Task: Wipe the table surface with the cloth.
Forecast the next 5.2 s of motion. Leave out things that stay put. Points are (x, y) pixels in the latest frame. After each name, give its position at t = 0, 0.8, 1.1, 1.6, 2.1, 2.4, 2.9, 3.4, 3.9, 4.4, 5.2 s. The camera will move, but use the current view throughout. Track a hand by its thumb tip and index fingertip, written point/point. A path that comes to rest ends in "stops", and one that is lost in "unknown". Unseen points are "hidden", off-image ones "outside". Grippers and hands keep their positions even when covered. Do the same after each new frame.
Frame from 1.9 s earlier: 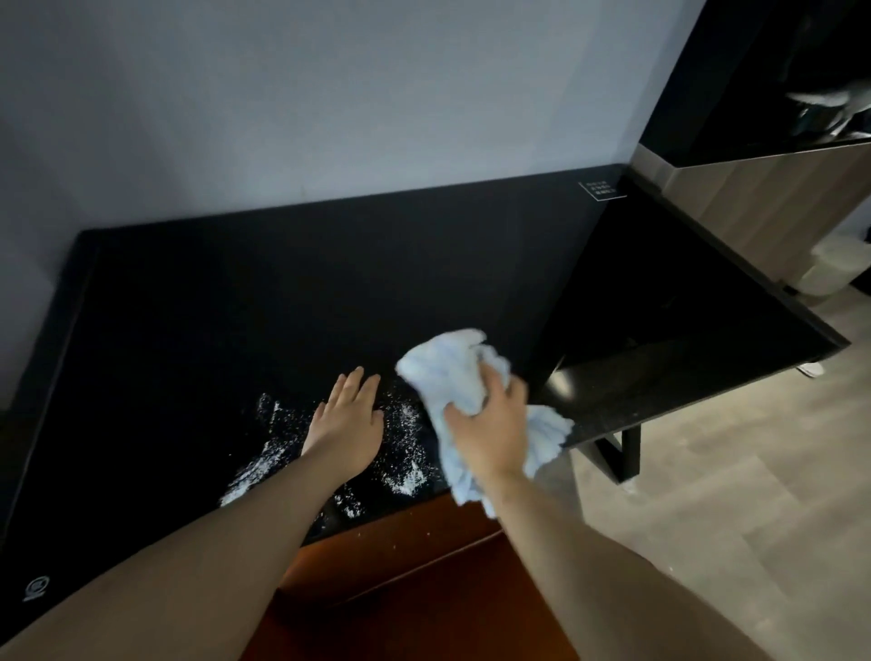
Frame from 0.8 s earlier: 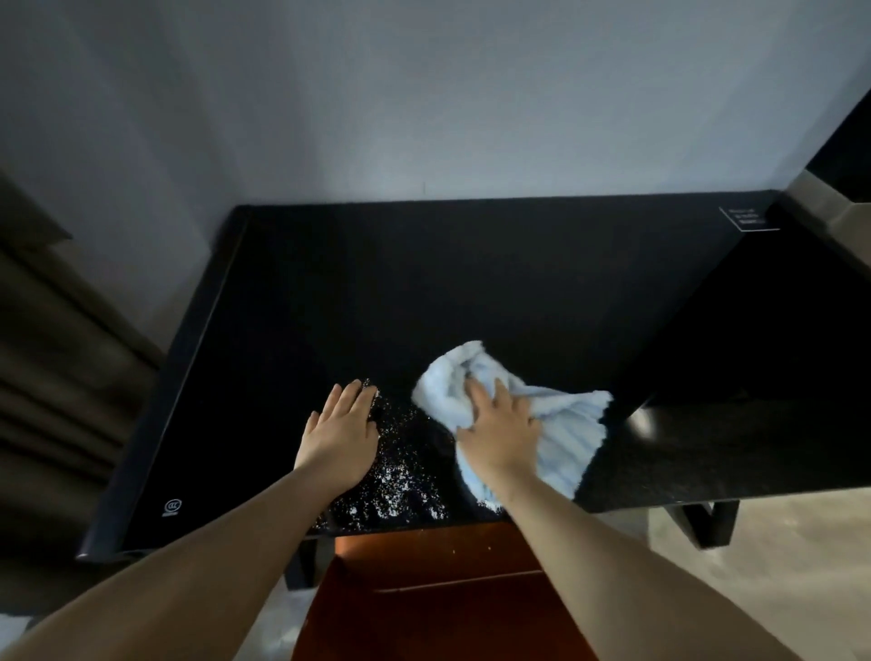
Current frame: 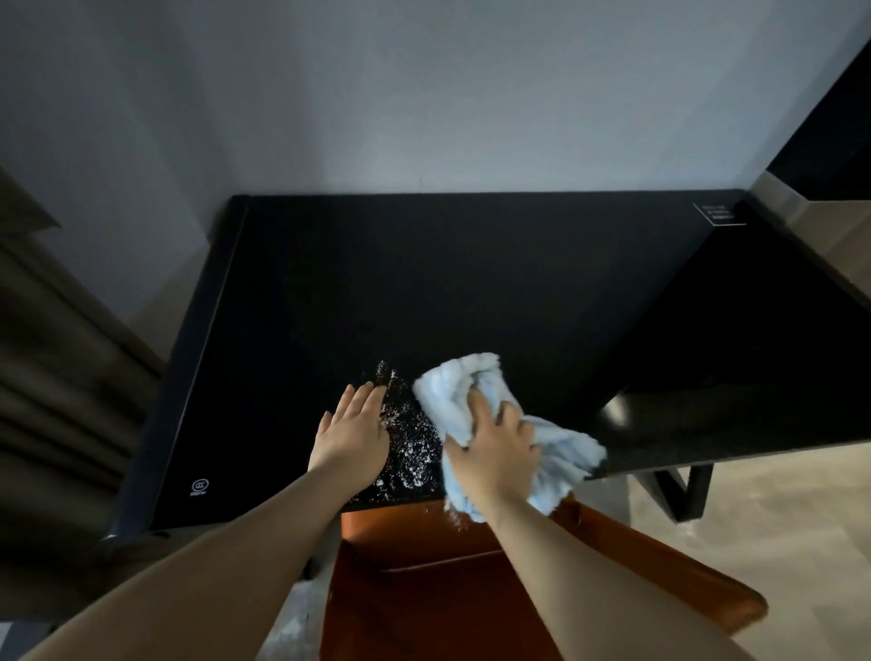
light blue cloth: (490, 425) (436, 416) (517, 395) (518, 358) (408, 365) (461, 341) (457, 328) (440, 298) (320, 324) (259, 365) (302, 360)
left hand: (377, 416)/(377, 373) (308, 431)/(312, 383) (286, 433)/(288, 389) (303, 406)/(306, 367) (290, 420)/(307, 375) (289, 420)/(308, 367) (289, 417)/(304, 366) (226, 376)/(175, 368) (189, 403)/(177, 369) (168, 390)/(180, 369) (197, 396)/(173, 371)
right hand: (447, 428)/(475, 381) (410, 411)/(438, 358) (469, 391)/(498, 355) (486, 347)/(522, 313) (396, 356)/(395, 324) (419, 348)/(436, 310) (412, 337)/(428, 307) (398, 297)/(418, 270) (310, 310)/(311, 300) (237, 387)/(227, 370) (298, 371)/(296, 348)

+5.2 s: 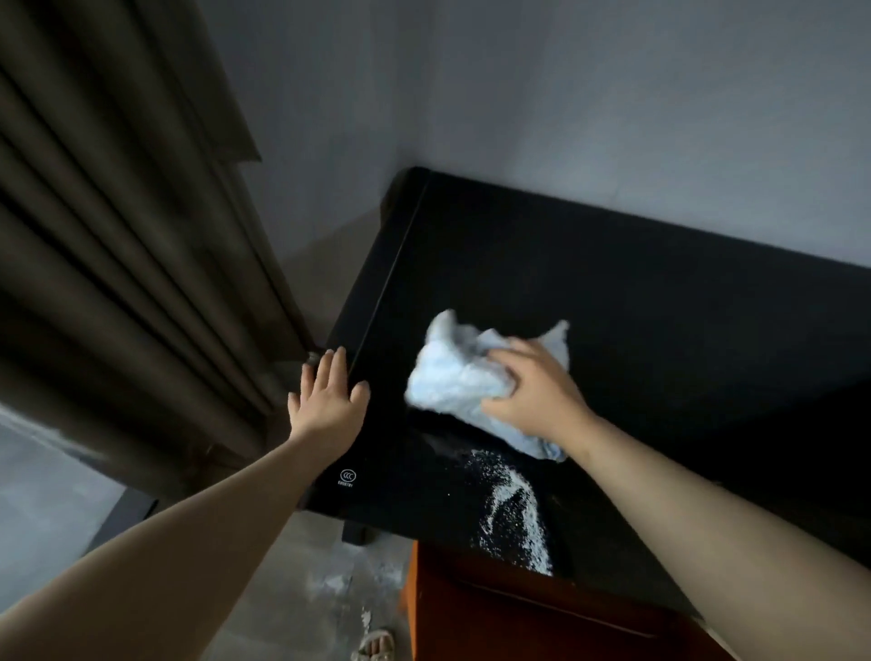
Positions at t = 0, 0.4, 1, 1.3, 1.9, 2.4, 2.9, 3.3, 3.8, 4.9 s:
light blue cloth: (479, 382) (608, 436) (700, 508) (566, 488) (497, 489) (372, 493) (318, 638) outside (247, 642) (431, 288)
left hand: (361, 379)/(342, 343) (407, 424)/(391, 376) (417, 448)/(402, 399) (419, 455)/(410, 406) (320, 451)/(320, 408) (238, 487)/(248, 446) (215, 622)/(219, 561) outside/(210, 630) (139, 585)/(154, 517) (279, 381)/(284, 360)
right hand: (475, 395)/(471, 364) (555, 437)/(588, 401) (645, 491)/(691, 465) (539, 482)/(572, 444) (439, 484)/(480, 452) (322, 492)/(351, 453) (311, 634)/(320, 584) outside/(334, 641) (252, 625)/(286, 552) (380, 279)/(402, 263)

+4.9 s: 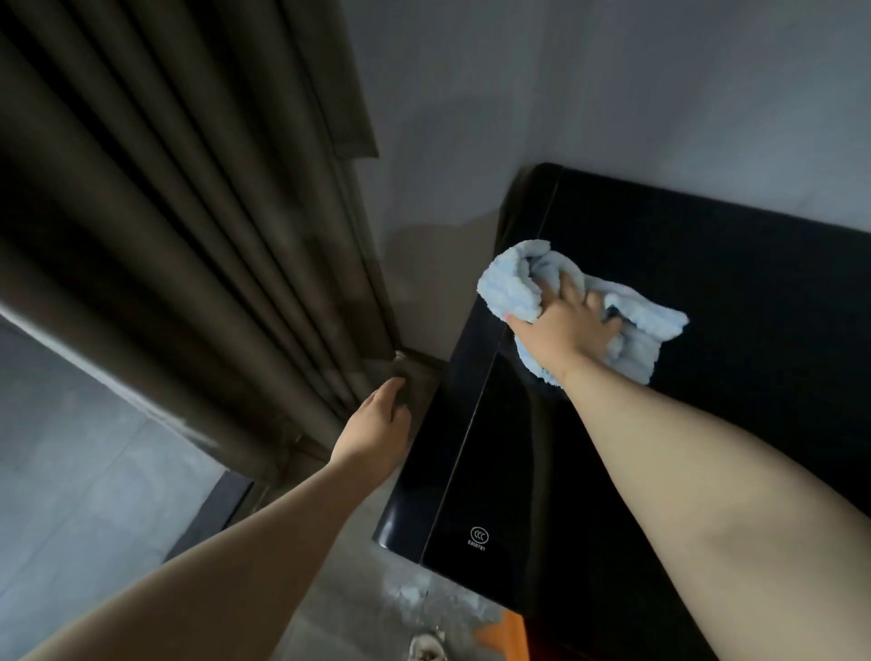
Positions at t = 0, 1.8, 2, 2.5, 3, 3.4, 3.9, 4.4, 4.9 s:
light blue cloth: (574, 311) outside outside (511, 639) (401, 575) (443, 568) (653, 390) (603, 240) (567, 207)
left hand: (397, 405)/(400, 380) outside outside/(338, 649) (330, 523)/(336, 527) (320, 440)/(337, 452) (385, 388)/(391, 396) (481, 355)/(465, 339) (473, 291)/(466, 315) (470, 288)/(465, 309)
right hand: (515, 297)/(538, 277) outside outside (522, 634)/(610, 558) (376, 557)/(375, 489) (410, 547)/(403, 503) (608, 379)/(662, 316) (576, 241)/(597, 199) (548, 223)/(542, 199)

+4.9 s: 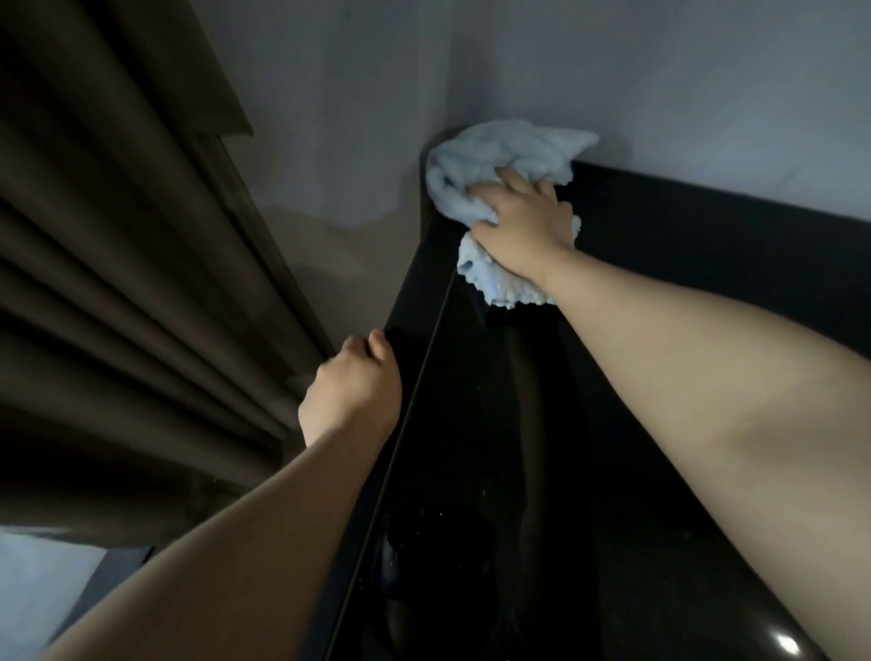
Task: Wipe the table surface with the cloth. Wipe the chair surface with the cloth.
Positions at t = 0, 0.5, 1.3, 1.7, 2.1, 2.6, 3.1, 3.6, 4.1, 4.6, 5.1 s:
light blue cloth: (501, 198) (457, 459) outside outside outside outside outside outside outside hidden hidden
left hand: (368, 322)/(370, 344) (283, 447)/(310, 439) outside outside outside/(546, 595) (806, 630)/(741, 542) outside outside outside unknown
right hand: (477, 221)/(469, 188) (434, 514)/(410, 455) outside unknown

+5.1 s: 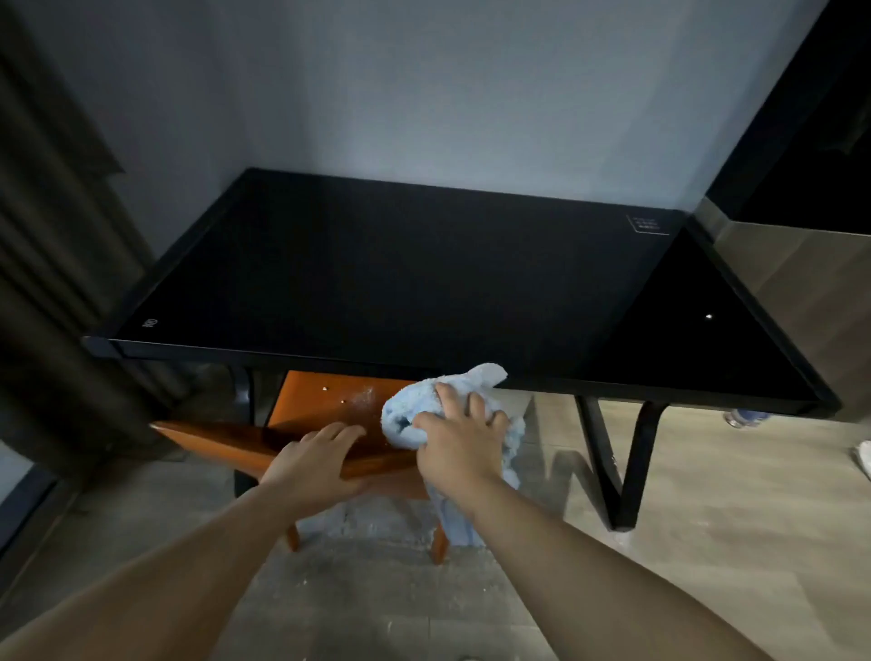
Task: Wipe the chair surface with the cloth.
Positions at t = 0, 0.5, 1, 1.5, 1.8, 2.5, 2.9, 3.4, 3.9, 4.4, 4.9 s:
light blue cloth: (456, 429) (466, 418) (462, 445) (517, 613) outside outside (584, 571) (570, 554) (471, 502) (303, 534) (320, 464)
orange chair: (340, 439) (341, 440) (343, 461) (350, 519) (360, 575) outside stops
left hand: (375, 474)/(369, 419) (322, 469)/(341, 451) (325, 487)/(342, 476) outside outside outside (549, 530)/(515, 526) (515, 520)/(514, 536) (374, 636)/(350, 643) (300, 650)/outside (299, 638)/(264, 659)
right hand: (425, 441)/(411, 415) (427, 458)/(416, 430) (422, 471)/(422, 465) (462, 650)/(457, 635) outside outside (568, 514)/(571, 514) (550, 533)/(527, 496) (449, 476)/(429, 453) (270, 556)/(237, 553) (301, 488)/(278, 483)

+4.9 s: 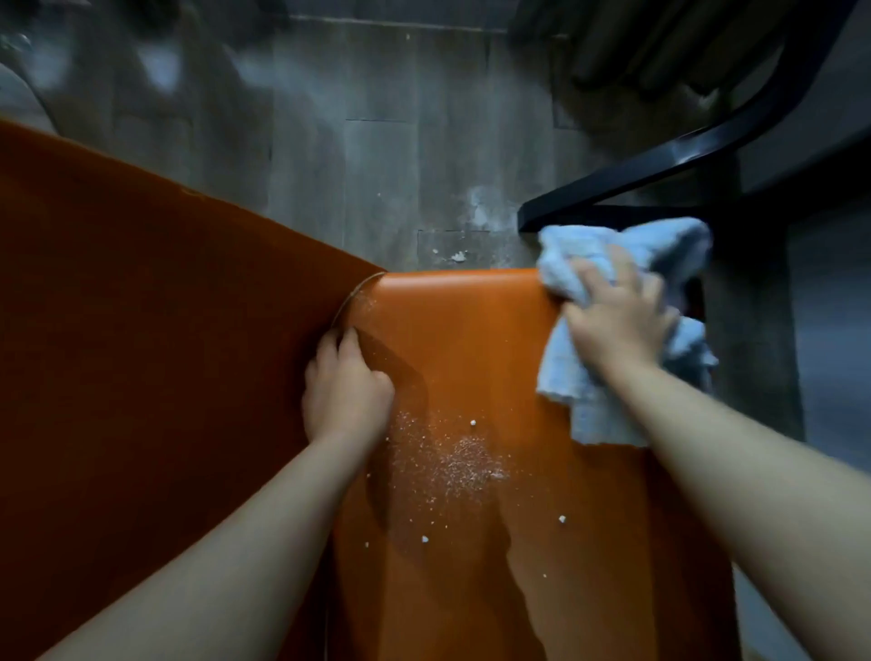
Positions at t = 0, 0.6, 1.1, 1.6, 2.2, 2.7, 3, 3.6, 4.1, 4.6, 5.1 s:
light blue cloth: (623, 324) (606, 311) (449, 365) (440, 358) (448, 361) (495, 383) (554, 331) (588, 409) (617, 427) (560, 377) (467, 331)
left hand: (366, 363)/(343, 317) (375, 368)/(345, 319) (336, 383)/(311, 313) (292, 405)/(272, 330) (310, 409)/(301, 342) (348, 401)/(352, 339) (408, 344)/(398, 296) (452, 359)/(421, 314) (457, 376)/(436, 327) (383, 399)/(360, 343) (327, 410)/(310, 364)
right hand: (574, 301)/(577, 259) (559, 270)/(567, 235) (382, 348)/(381, 308) (367, 322)/(363, 290) (373, 388)/(342, 352) (438, 418)/(403, 382) (499, 306)/(502, 260) (528, 425)/(519, 376) (579, 404)/(574, 364) (524, 346)/(522, 294) (420, 321)/(407, 258)

